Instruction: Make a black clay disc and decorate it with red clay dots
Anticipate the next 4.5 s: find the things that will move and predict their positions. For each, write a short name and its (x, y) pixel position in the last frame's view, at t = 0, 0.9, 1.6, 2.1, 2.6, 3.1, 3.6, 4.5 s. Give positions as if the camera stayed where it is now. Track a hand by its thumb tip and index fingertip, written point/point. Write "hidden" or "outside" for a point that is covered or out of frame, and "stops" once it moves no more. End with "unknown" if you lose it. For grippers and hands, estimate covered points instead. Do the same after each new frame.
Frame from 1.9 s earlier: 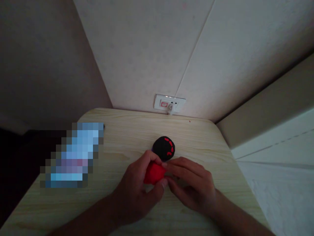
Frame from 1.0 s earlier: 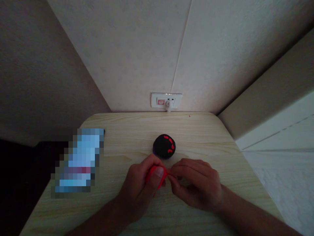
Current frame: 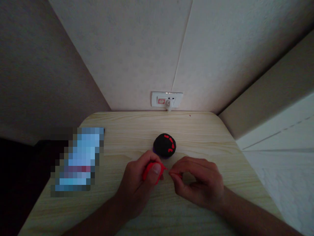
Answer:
red clay lump: (154, 172) (154, 170) (148, 169) (148, 168) (149, 168) stops
small red clay piece: (170, 173) (174, 162) (168, 169) (168, 166) (169, 167) (169, 168) (170, 168) (168, 165)
left hand: (160, 163)/(161, 172) (163, 167)/(163, 171) (166, 166)/(168, 171) (165, 166)/(168, 167) (164, 167)/(167, 169) (169, 171)/(168, 169) (167, 170)/(168, 171) (167, 168)/(169, 164)
right hand: (172, 175)/(171, 181) (170, 168)/(170, 163) (168, 176)/(160, 166) (170, 168)/(170, 170) (167, 172)/(166, 168) (171, 170)/(167, 168) (170, 172)/(163, 165) (168, 166)/(167, 172)

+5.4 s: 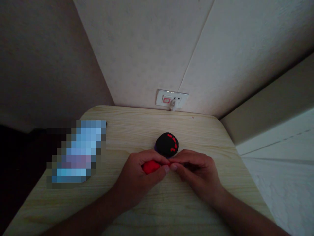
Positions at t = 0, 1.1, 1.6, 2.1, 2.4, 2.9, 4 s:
red clay lump: (151, 167) (150, 166) (151, 169) (151, 169) (151, 168) (151, 168) (144, 155)
small red clay piece: (170, 165) (170, 164) (170, 167) (171, 166) (170, 166) (171, 167) (170, 149)
left hand: (168, 167)/(170, 167) (167, 164)/(169, 164) (173, 172)/(172, 169) (168, 169)/(169, 171) (169, 168)/(169, 170) (169, 169)/(169, 173) (156, 148)/(157, 136)
right hand: (171, 167)/(167, 165) (171, 164)/(170, 170) (171, 168)/(167, 164) (170, 169)/(171, 171) (173, 168)/(169, 160) (175, 170)/(171, 168) (169, 147)/(171, 156)

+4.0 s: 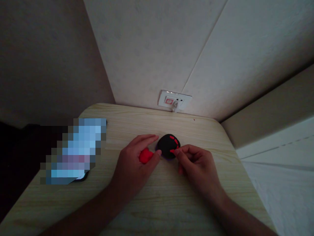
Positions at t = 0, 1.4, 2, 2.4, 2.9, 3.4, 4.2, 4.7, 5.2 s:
red clay lump: (146, 156) (157, 176) (158, 177) (159, 177) (159, 177) (159, 177) (158, 177) (158, 173) (159, 177)
left hand: (158, 150)/(159, 137) (167, 168)/(174, 160) (167, 168)/(175, 159) (168, 169)/(175, 159) (167, 168)/(175, 159) (167, 169)/(174, 161) (167, 168)/(175, 159) (166, 168)/(177, 157) (166, 168)/(175, 159)
right hand: (172, 149)/(173, 158) (177, 152)/(179, 160) (176, 153)/(178, 160) (174, 156)/(178, 159) (177, 157)/(179, 160) (178, 152)/(183, 157) (179, 147)/(181, 156) (178, 154)/(181, 157) (175, 157)/(182, 159)

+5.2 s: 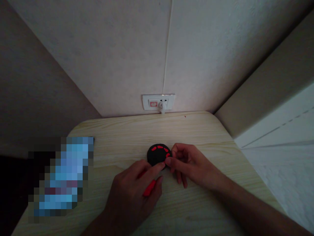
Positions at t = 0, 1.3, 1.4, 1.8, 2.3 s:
red clay lump: (149, 188) (148, 207) (149, 200) (146, 198) (146, 198)
left hand: (158, 176)/(165, 165) (146, 181)/(158, 190) (153, 194)/(159, 187) (153, 191)/(156, 199) (154, 191)/(153, 199)
right hand: (163, 164)/(174, 163) (148, 224)/(144, 207) (152, 215)/(149, 196) (159, 206)/(153, 194) (159, 203)/(149, 197)

